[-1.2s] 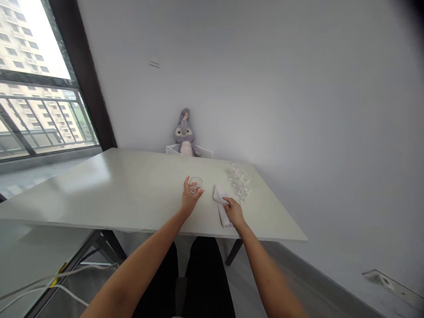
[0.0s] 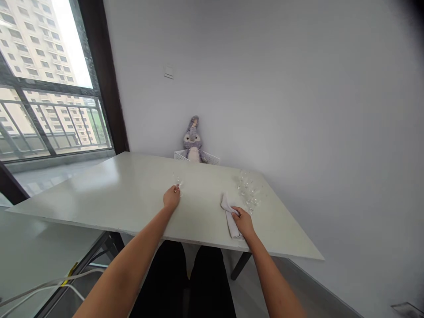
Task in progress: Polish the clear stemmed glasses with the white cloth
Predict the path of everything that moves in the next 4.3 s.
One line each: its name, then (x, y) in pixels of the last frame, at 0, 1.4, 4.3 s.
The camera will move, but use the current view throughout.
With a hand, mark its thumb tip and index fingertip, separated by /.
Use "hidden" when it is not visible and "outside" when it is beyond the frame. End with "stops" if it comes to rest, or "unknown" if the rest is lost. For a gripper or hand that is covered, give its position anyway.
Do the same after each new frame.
white cloth: (231, 216) (228, 208) (211, 219)
clear stemmed glass: (179, 184) (175, 178) (150, 179)
left hand: (178, 190)/(178, 189) (175, 185)/(175, 186) (168, 199)/(165, 194)
right hand: (234, 213)/(231, 208) (229, 214)/(228, 207) (244, 194)/(250, 190)

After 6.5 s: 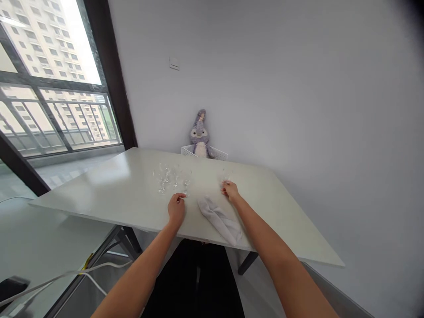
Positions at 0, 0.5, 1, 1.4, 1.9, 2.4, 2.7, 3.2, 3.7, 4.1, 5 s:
white cloth: (219, 220) (219, 220) (219, 220) (193, 224) (235, 191) (291, 203) (232, 188) (222, 227) (244, 239) (219, 249) (214, 248)
clear stemmed glass: (226, 178) (187, 187) (176, 188) (176, 190) (178, 190) (179, 188) (178, 189) (175, 192) (208, 213) stops
left hand: (180, 201)/(185, 197) (171, 202)/(167, 195) (173, 200)/(166, 193) (169, 201)/(163, 197) (174, 197)/(173, 195) (174, 196)/(176, 192) (172, 197)/(177, 195) (167, 199)/(175, 201) (197, 208)/(200, 206) (206, 215)/(205, 208) (205, 216)/(206, 207)
right hand: (221, 183)/(223, 182) (185, 199)/(184, 197) (181, 192)/(179, 186) (194, 218)/(187, 212) (231, 193)/(230, 187) (286, 205)/(284, 201) (226, 189)/(225, 185) (220, 228)/(211, 219) (244, 234)/(245, 218) (226, 231)/(223, 216) (214, 240)/(213, 216)

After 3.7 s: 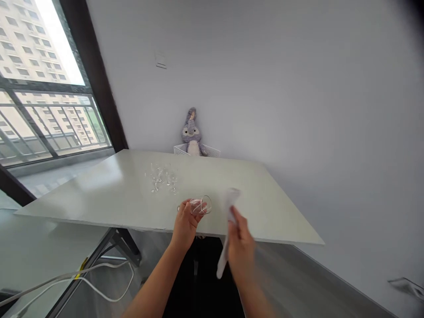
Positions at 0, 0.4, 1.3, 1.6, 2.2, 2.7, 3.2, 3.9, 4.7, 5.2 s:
white cloth: (229, 225) (202, 235) (197, 235) (206, 232) (221, 245) (218, 249) (220, 248) (220, 243) (207, 226) (211, 209)
clear stemmed glass: (199, 207) (198, 207) (198, 208) (205, 210) (211, 214) (210, 219) (213, 217) (214, 221) (205, 206) (210, 194)
left hand: (189, 203)/(192, 202) (197, 209)/(196, 203) (196, 210)/(197, 202) (210, 219)/(212, 204) (214, 221)/(219, 208) (214, 225)/(217, 210) (215, 223)/(219, 209) (218, 232)/(223, 213) (209, 209)/(211, 196) (201, 196)/(207, 185)
right hand: (233, 223)/(234, 209) (216, 221)/(213, 209) (205, 231)/(204, 210) (213, 220)/(210, 211) (222, 225)/(215, 214) (221, 232)/(215, 220) (222, 230)/(217, 219) (226, 240)/(223, 226) (212, 219)/(208, 205) (213, 200)/(209, 192)

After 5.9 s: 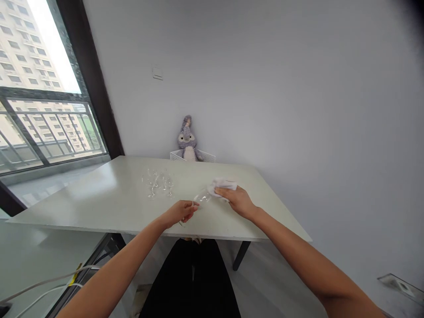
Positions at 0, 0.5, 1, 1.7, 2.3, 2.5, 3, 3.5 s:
white cloth: (224, 187) (207, 191) (204, 199) (205, 203) (203, 208) (202, 206) (200, 194) (199, 197)
clear stemmed glass: (202, 198) (200, 199) (204, 193) (197, 194) (193, 197) (187, 196) (186, 188) (236, 178)
left hand: (197, 208)/(196, 215) (197, 211)/(196, 209) (198, 206)/(200, 201) (203, 197)/(197, 189) (198, 197)/(194, 191) (190, 192)/(183, 188) (195, 189)/(183, 180) (187, 202)/(187, 199)
right hand: (225, 199)/(214, 195) (202, 195)/(201, 200) (211, 197)/(204, 194) (199, 209)/(199, 205) (201, 215)/(201, 211) (204, 209)/(203, 204) (198, 197)/(200, 190) (232, 186)/(232, 189)

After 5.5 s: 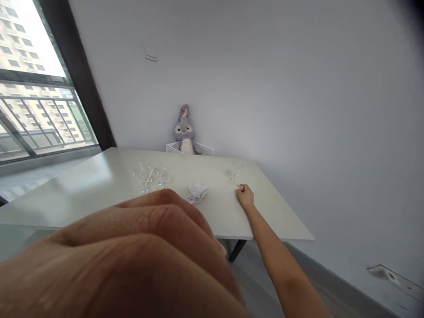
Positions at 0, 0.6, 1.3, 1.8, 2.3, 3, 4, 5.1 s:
white cloth: (197, 193) (197, 193) (194, 199) (199, 196) (212, 200) (197, 200) (205, 212) (200, 226)
clear stemmed glass: (164, 178) (164, 179) (164, 180) (179, 189) (184, 192) (188, 197) (195, 201) (196, 207)
right hand: (240, 191)/(240, 186) (225, 188)/(223, 188) (195, 192)/(196, 193) (205, 188)/(207, 189) (215, 190)/(217, 188) (188, 209)/(188, 206) (195, 221)/(193, 219) (207, 215)/(203, 217)

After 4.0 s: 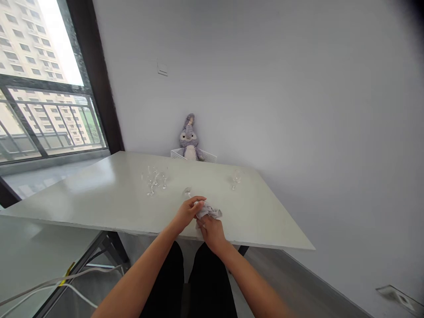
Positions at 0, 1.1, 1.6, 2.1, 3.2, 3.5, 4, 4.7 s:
white cloth: (208, 215) (203, 227) (211, 217) (227, 216) (214, 212) (212, 211) (208, 210) (212, 214)
clear stemmed glass: (198, 204) (200, 209) (208, 207) (208, 213) (210, 205) (214, 200) (197, 204) (198, 209)
left hand: (202, 205)/(205, 200) (205, 215)/(209, 203) (200, 213)/(203, 202) (196, 219)/(198, 210) (200, 217)/(203, 204) (208, 216)/(209, 202) (204, 202)/(197, 193) (200, 211)/(195, 195)
right hand: (198, 222)/(197, 221) (210, 217)/(206, 218) (209, 218)/(206, 217) (230, 218)/(226, 218) (216, 209)/(211, 207) (211, 205)/(205, 211) (197, 214)/(198, 215) (207, 208)/(204, 210)

